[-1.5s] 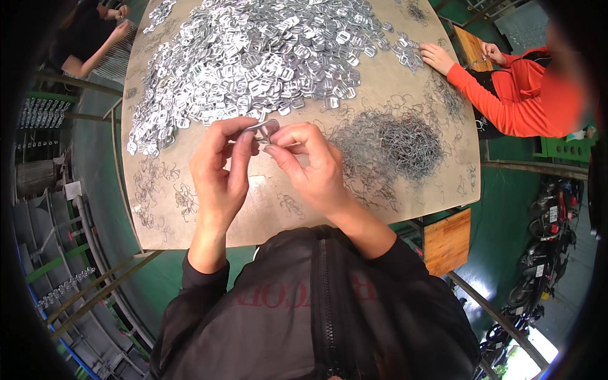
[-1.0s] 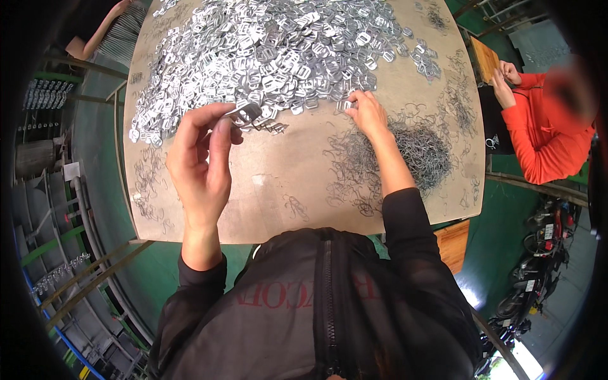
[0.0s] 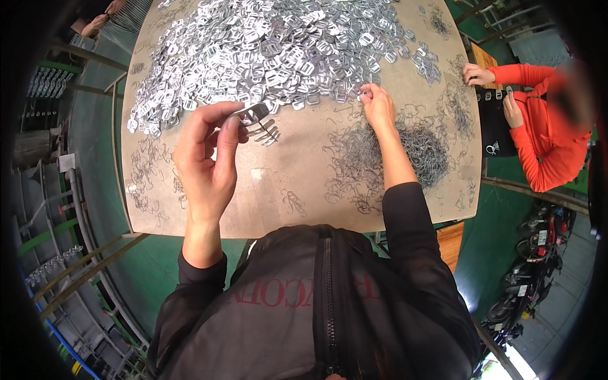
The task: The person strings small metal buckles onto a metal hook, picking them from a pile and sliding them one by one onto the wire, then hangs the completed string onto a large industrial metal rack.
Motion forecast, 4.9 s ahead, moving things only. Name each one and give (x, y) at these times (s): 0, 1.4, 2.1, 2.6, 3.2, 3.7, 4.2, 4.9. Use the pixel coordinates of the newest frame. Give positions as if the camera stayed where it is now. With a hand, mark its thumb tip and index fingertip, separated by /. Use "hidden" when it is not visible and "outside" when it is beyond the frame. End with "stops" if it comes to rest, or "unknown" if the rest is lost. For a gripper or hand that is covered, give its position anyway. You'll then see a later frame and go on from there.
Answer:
string of metal buckles on wire hooks: (260, 123) hidden (261, 129) (275, 140) (314, 158) (327, 139) (321, 127) (306, 103)
small silver buckle: hidden hidden hidden hidden hidden (286, 73) (320, 67) hidden
right hand: (363, 97)/(362, 90) (348, 114)/(356, 106) (359, 113)/(365, 112) (345, 122)/(353, 109) (347, 155)/(382, 148) (356, 141)/(389, 138) (346, 117)/(373, 115) (336, 113)/(340, 111)

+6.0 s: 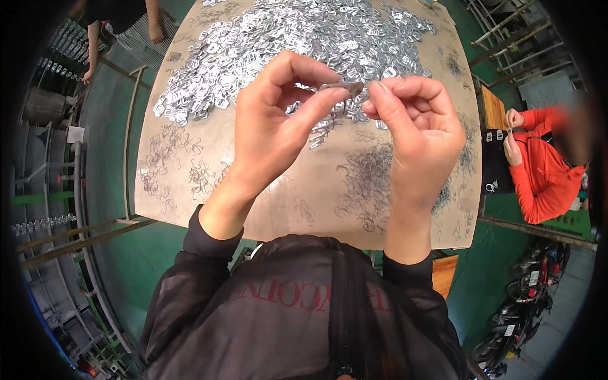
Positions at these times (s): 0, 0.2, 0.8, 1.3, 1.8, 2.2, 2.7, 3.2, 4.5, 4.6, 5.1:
string of metal buckles on wire hooks: (331, 112) (332, 115) (349, 96) (339, 94) (341, 104) (340, 110) (326, 115) (335, 98) (380, 325) (369, 323) (326, 308)
small silver buckle: hidden hidden (286, 104) (363, 54) hidden hidden hidden hidden hidden hidden hidden
left hand: (342, 92)/(334, 78) (329, 88)/(327, 75) (288, 105)/(280, 102) (351, 46)/(356, 33) (361, 45)/(368, 29) (355, 44)/(362, 29) (338, 38)/(345, 26) (337, 59)/(344, 44) (277, 117)/(270, 111) (277, 116)/(270, 110) (274, 115)/(267, 106)
right hand: (377, 87)/(392, 84) (375, 80)/(395, 80) (391, 82)/(421, 81) (369, 86)/(393, 87) (376, 116)/(380, 112) (347, 174)/(349, 170) (333, 173)/(335, 171) (384, 109)/(388, 100) (426, 366)/(431, 378) (402, 354)/(409, 365) (336, 323)/(340, 331)

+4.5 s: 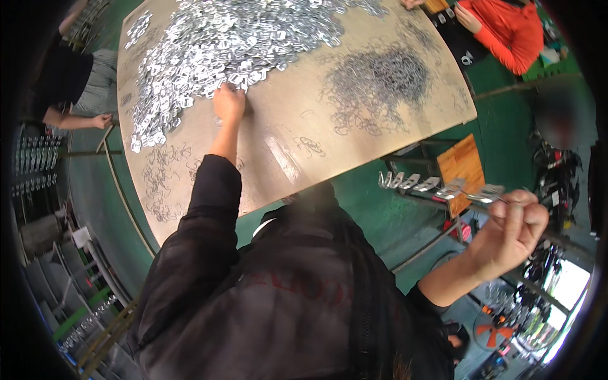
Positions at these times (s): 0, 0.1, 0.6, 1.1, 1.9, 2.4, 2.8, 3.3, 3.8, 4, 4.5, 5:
string of metal buckles on wire hooks: (437, 188) (426, 197) (378, 215) (346, 209) (336, 191) (331, 188) (338, 194) (341, 196) (343, 197) (345, 196) (346, 188) (348, 187)
small silver buckle: hidden hidden (234, 87) (348, 193) hidden hidden hidden hidden hidden hidden hidden hidden
small silver buckle: hidden hidden hidden hidden hidden hidden hidden hidden hidden (237, 83) (343, 177) hidden
left hand: (241, 89)/(232, 88) (241, 89)/(232, 88) (238, 89)/(228, 86) (343, 198)/(353, 184) (333, 208)/(341, 199) (332, 207)/(339, 196) (328, 200)/(337, 190) (334, 204)/(343, 191) (249, 96)/(243, 85) (243, 87)/(240, 81) (339, 179)/(347, 171) (340, 193)/(348, 184)
right hand: (509, 204)/(523, 214) (478, 211)/(492, 220) (396, 226)/(405, 232) (357, 218)/(363, 221) (339, 116)/(339, 112) (344, 115)/(344, 112) (355, 152)/(361, 145) (348, 198)/(355, 196) (360, 211)/(370, 212) (360, 210)/(368, 212) (351, 199)/(357, 201) (359, 180)/(362, 176)

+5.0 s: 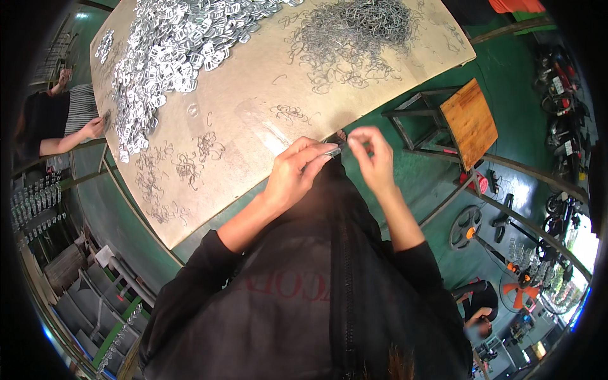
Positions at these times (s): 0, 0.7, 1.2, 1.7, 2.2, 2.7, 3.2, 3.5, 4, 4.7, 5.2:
string of metal buckles on wire hooks: (333, 151) (329, 152) (338, 157) (329, 161) (330, 155) (335, 158) (337, 157) (341, 151) (349, 151) (342, 146) (344, 156)
small silver buckle: hidden hidden hidden hidden hidden (193, 79) (320, 134) (342, 149) hidden hidden hidden
left hand: (325, 159)/(333, 147) (332, 166)/(337, 154) (329, 164)/(327, 154) (245, 97)/(243, 92) (198, 80)/(181, 83) (199, 80)/(191, 76) (316, 145)/(322, 128) (340, 157)/(353, 137) (346, 164)/(352, 151) (344, 162)/(351, 151) (334, 165)/(342, 151)
right hand: (348, 140)/(352, 135) (323, 94)/(326, 91) (354, 151)/(361, 143) (356, 168)/(365, 171) (353, 166)/(361, 172) (353, 167)/(359, 175) (351, 165)/(358, 171) (348, 164)/(354, 170) (370, 110)/(372, 108) (356, 96)/(356, 95) (354, 157)/(358, 155)

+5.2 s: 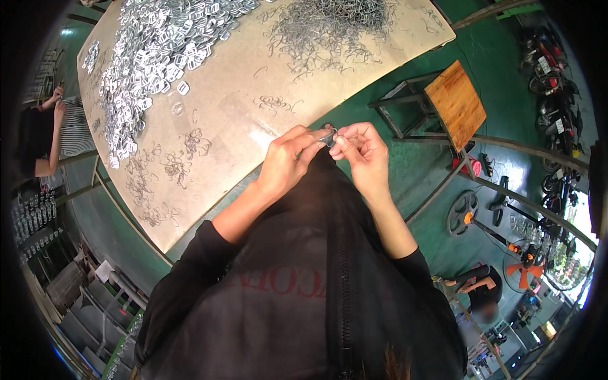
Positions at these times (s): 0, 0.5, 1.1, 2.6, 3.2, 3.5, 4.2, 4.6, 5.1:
string of metal buckles on wire hooks: (328, 138) (312, 147) (307, 142) (326, 144) (341, 129) (346, 128) (420, 165) (450, 220) (492, 296)
left hand: (319, 148)/(326, 132) (285, 133)/(286, 114) (190, 90)/(182, 85) (320, 150)/(322, 142) (346, 144)/(348, 135) (352, 142)/(355, 132) (409, 163)/(419, 158) (449, 217)/(460, 215) (485, 291)/(492, 288)
right hand: (338, 137)/(342, 134) (337, 149)/(347, 153) (332, 149)/(339, 157) (351, 100)/(353, 99) (340, 62)/(336, 59) (340, 55)/(339, 52) (425, 176)/(425, 177) (461, 227)/(463, 229) (492, 299)/(492, 301)

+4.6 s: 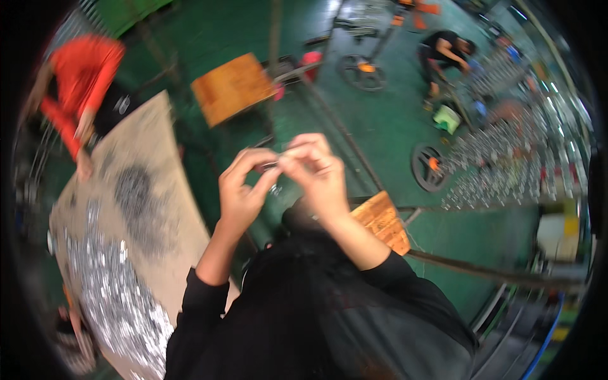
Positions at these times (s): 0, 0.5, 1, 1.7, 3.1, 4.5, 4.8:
string of metal buckles on wire hooks: (274, 173) (393, 92) (465, 90) (539, 117) hidden hidden hidden
left hand: (276, 169)/(273, 157) (385, 103)/(383, 92) (486, 83)/(490, 80) (575, 102)/(577, 104) unknown
right hand: (280, 162)/(283, 158) (394, 95)/(399, 92) (473, 132)/(485, 132) (482, 202)/(486, 203) (431, 200)/(433, 200) (186, 216)/(183, 214) (188, 218)/(186, 215)

